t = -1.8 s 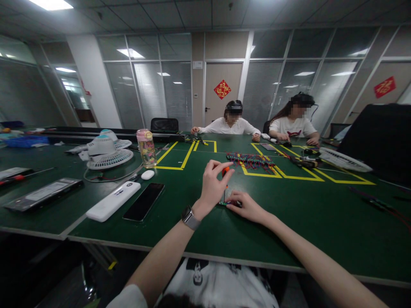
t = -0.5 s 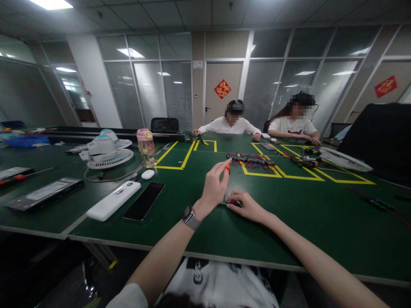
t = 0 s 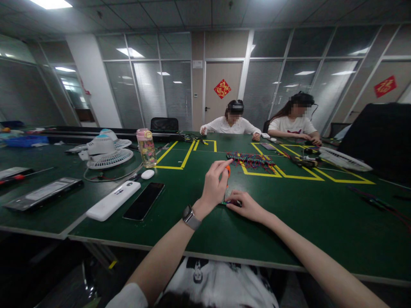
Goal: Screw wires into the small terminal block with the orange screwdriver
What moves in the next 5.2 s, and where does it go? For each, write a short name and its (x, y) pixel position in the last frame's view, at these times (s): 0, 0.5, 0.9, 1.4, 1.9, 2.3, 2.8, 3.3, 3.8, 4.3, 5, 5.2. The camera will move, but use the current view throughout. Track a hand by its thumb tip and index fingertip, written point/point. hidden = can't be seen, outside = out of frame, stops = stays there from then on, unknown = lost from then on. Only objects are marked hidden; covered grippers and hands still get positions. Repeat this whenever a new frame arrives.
left hand: (226, 169)/(235, 161) (227, 168)/(234, 160) (230, 169)/(235, 163) (232, 169)/(235, 164) (235, 172)/(235, 165) (230, 170)/(235, 160) (227, 169)/(235, 160) (231, 170)/(236, 163) (235, 172)/(237, 166) (233, 171)/(237, 165) (234, 171)/(236, 167) (229, 170)/(237, 163)

